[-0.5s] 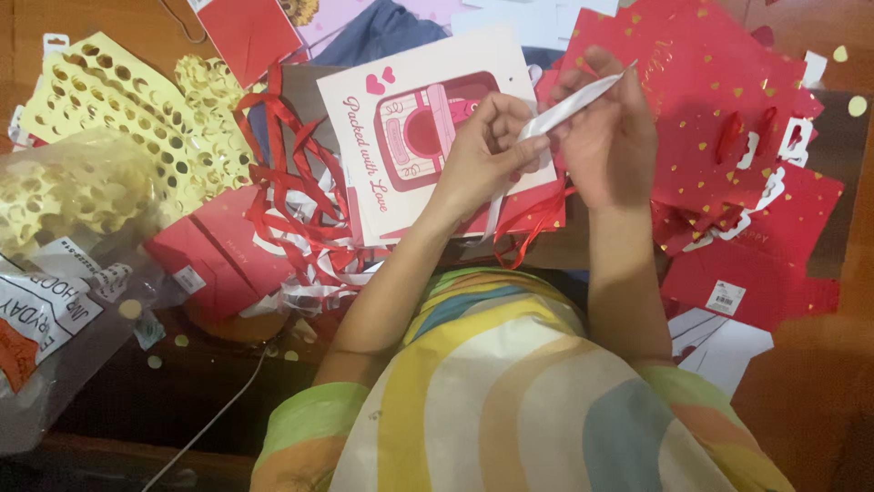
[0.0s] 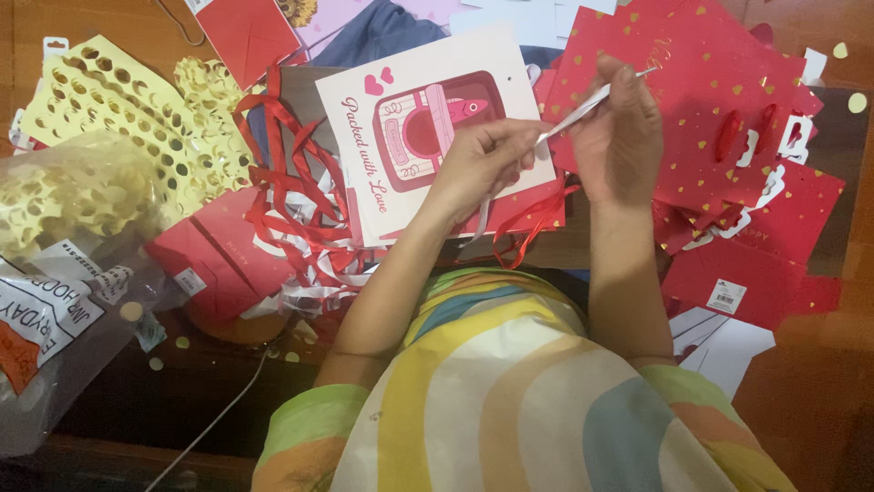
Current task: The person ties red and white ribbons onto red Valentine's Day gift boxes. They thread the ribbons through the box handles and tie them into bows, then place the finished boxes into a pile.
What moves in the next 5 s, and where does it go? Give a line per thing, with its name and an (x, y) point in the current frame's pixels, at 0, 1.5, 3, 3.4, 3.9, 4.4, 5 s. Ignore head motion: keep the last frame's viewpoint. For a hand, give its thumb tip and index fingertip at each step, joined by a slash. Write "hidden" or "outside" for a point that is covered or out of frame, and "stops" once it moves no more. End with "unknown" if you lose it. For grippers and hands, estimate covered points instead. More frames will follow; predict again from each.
white "Packed with Love" gift bag: (434, 131) (429, 114) (435, 114) (434, 115) (434, 115) (429, 109) (426, 112)
white ribbon: (567, 120) (516, 119) (503, 110) (503, 90) (496, 110) (493, 146) (492, 150)
left hand: (526, 129)/(544, 133) (496, 130)/(500, 103) (475, 82)/(474, 82) (474, 38)/(471, 37) (488, 56)/(501, 42) (507, 83)/(507, 82) (502, 85)/(497, 99)
right hand: (628, 77)/(608, 69) (523, 119)/(521, 107) (518, 148)/(521, 127) (522, 156)/(524, 106) (532, 155)/(517, 150) (525, 120)/(540, 59) (522, 127)/(526, 65)

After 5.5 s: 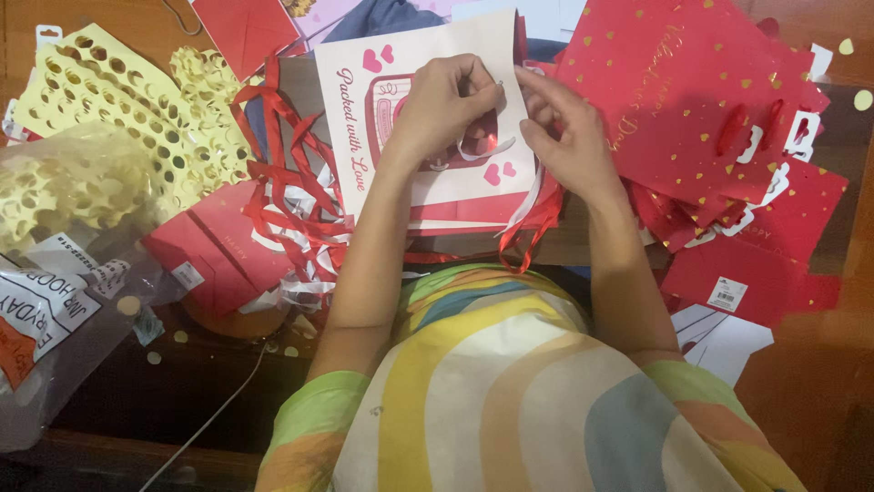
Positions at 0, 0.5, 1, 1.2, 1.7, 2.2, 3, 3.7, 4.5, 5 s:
white "Packed with Love" gift bag: (426, 115) (425, 119) (427, 119) (427, 119) (427, 120) (429, 121) (434, 119) (450, 81) (460, 69) (479, 103)
white ribbon: (481, 153) (474, 154) (471, 111) (477, 106) (510, 94) (544, 55) (518, 101) (517, 102) (517, 102) hidden
left hand: (496, 93)/(486, 102) (505, 92)/(490, 106) (477, 38)/(489, 61) (479, 37)/(494, 56) (496, 86)/(504, 65) (518, 104)/(502, 77) (497, 124)/(511, 63) (483, 103)/(493, 86) (483, 114)/(487, 93) (517, 156)/(524, 138)
right hand: (526, 128)/(519, 71) (523, 96)/(507, 69) (519, 76)/(514, 72) (539, 59)/(534, 56) (584, 42)/(573, 39) (598, 40)/(586, 36) (519, 142)/(515, 133) (492, 172)/(478, 157) (541, 171)/(524, 155) (493, 197)/(497, 173)

